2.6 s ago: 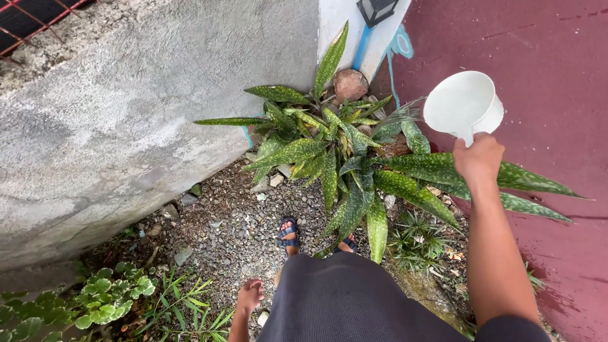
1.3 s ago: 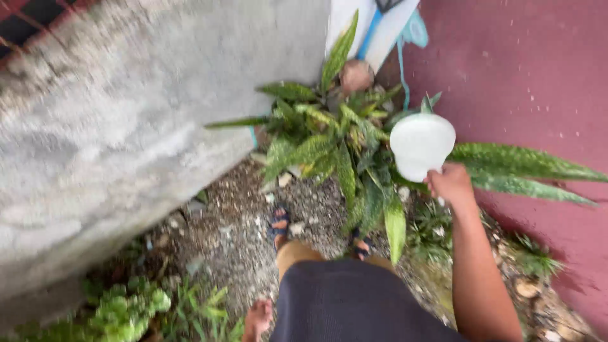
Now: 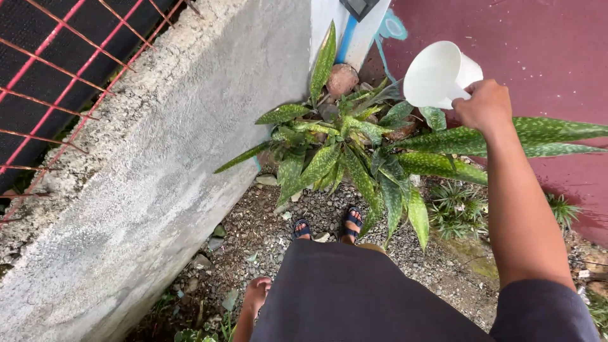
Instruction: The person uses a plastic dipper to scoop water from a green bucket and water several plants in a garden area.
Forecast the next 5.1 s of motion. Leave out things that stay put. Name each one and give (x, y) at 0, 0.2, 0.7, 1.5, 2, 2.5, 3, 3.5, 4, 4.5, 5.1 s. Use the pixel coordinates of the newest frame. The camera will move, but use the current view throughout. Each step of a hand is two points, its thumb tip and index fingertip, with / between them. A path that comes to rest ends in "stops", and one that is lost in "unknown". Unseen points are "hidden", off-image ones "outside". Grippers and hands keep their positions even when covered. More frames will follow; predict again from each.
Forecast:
white plastic dipper: (441, 76) (446, 65) (471, 45) (492, 22) (509, 173) outside outside outside outside outside outside
left hand: (263, 285)/(271, 279) (268, 284)/(273, 278) (274, 281)/(280, 275) (278, 285)/(284, 279) (264, 265)/(268, 264) (340, 242)/(340, 245) (414, 299)/(410, 302) (499, 321)/(496, 324) outside outside outside
right hand: (461, 104)/(460, 104) (465, 93)/(467, 90) (491, 77)/(491, 74) (508, 73)/(505, 76) (475, 214)/(475, 213) outside outside outside outside outside outside

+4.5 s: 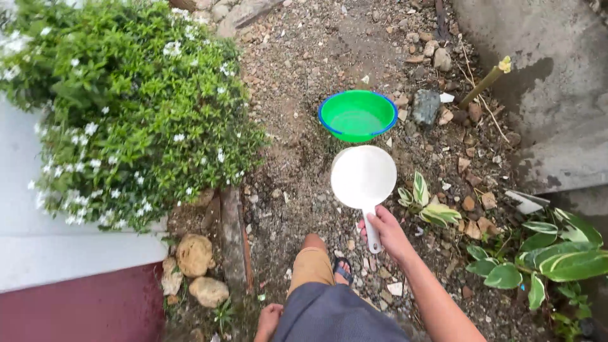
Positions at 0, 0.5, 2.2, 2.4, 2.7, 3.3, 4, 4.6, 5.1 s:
white plastic dipper: (364, 178) (363, 111) (335, 92) (325, 84) (303, 101) (280, 332) outside outside outside
left hand: (281, 305)/(286, 306) (300, 155)/(306, 163) unknown
right hand: (370, 214)/(367, 218) (368, 127)/(370, 129) (350, 96)/(349, 104) (347, 89)/(349, 96) (333, 97)/(341, 98) (297, 280)/(304, 278) outside outside outside

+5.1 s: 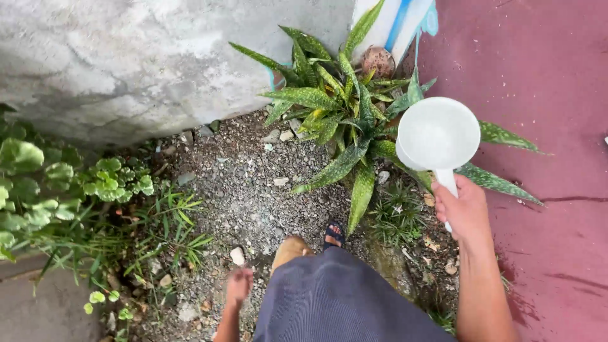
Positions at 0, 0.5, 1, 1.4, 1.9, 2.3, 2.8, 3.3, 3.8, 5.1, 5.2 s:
white plastic dipper: (438, 136) (406, 19) outside outside outside outside outside (496, 26) (513, 23) outside outside
left hand: (242, 270)/(254, 274) (252, 212)/(260, 215) (233, 145)/(241, 149) (238, 149)/(247, 153) (236, 156)/(245, 158) (239, 151)/(248, 154) (242, 149)/(252, 154) (247, 148)/(255, 154) (249, 146)/(257, 152) (241, 157)/(250, 160) (239, 153)/(248, 156)
right hand: (434, 185)/(430, 188) (406, 55)/(405, 66) (398, 7)/(396, 17) outside/(425, 1) (442, 3)/(446, 12) (441, 26)/(447, 34) (457, 37)/(465, 44) (475, 64)/(482, 71) (489, 63)/(497, 70) outside outside

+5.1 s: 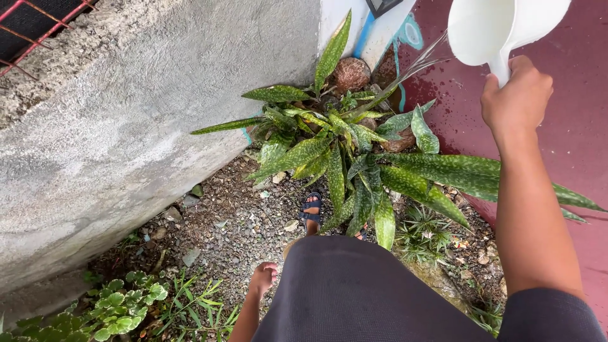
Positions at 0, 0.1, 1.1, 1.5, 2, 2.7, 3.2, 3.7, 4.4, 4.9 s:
white plastic dipper: (502, 21) (503, 23) (503, 296) outside outside outside outside outside outside outside
left hand: (269, 271)/(277, 265) (264, 266)/(273, 261) (315, 241)/(318, 240) (380, 294)/(379, 294) (424, 339)/(420, 340) outside outside outside outside outside
right hand: (495, 79)/(506, 80) (497, 82)/(506, 79) (480, 327)/(463, 331) outside outside outside outside outside outside outside

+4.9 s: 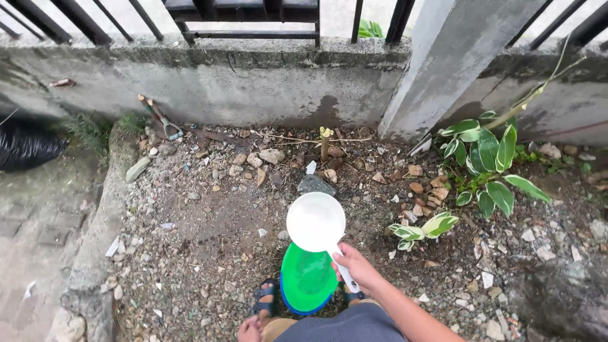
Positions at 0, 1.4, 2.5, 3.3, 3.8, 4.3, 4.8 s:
white plastic dipper: (315, 222) (301, 267) (309, 279) (319, 257) (325, 262) outside outside
green bucket with blue rim: (309, 276) (309, 276) (309, 272) (310, 276) (296, 269) (308, 270) (334, 268)
left hand: (256, 313)/(258, 313) (265, 285)/(274, 294) (301, 238)/(298, 237) (296, 251)/(300, 244) (294, 246)/(292, 236) (312, 273)/(300, 284) (387, 303)/(382, 311)
right hand: (332, 255)/(329, 254) (297, 300)/(291, 300) (298, 283)/(295, 286) (310, 265)/(306, 267) (316, 275)/(310, 280) outside outside

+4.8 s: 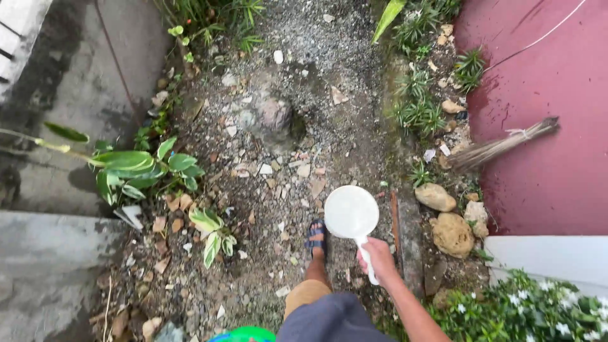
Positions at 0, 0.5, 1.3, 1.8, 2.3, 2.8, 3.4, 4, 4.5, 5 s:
white plastic dipper: (351, 213) (417, 94) outside outside outside outside outside outside outside outside
left hand: (246, 314)/(255, 319) (257, 171)/(264, 177) (298, 98)/(302, 100) (283, 63)/(284, 62) (292, 43)/(295, 44) (225, 49)/(228, 51) (229, 24)/(232, 23) (233, 21)/(235, 22) (223, 24)/(222, 25) (219, 24)/(221, 24)
right hand: (362, 244)/(358, 253) (417, 124)/(412, 124) outside outside outside outside outside outside outside outside

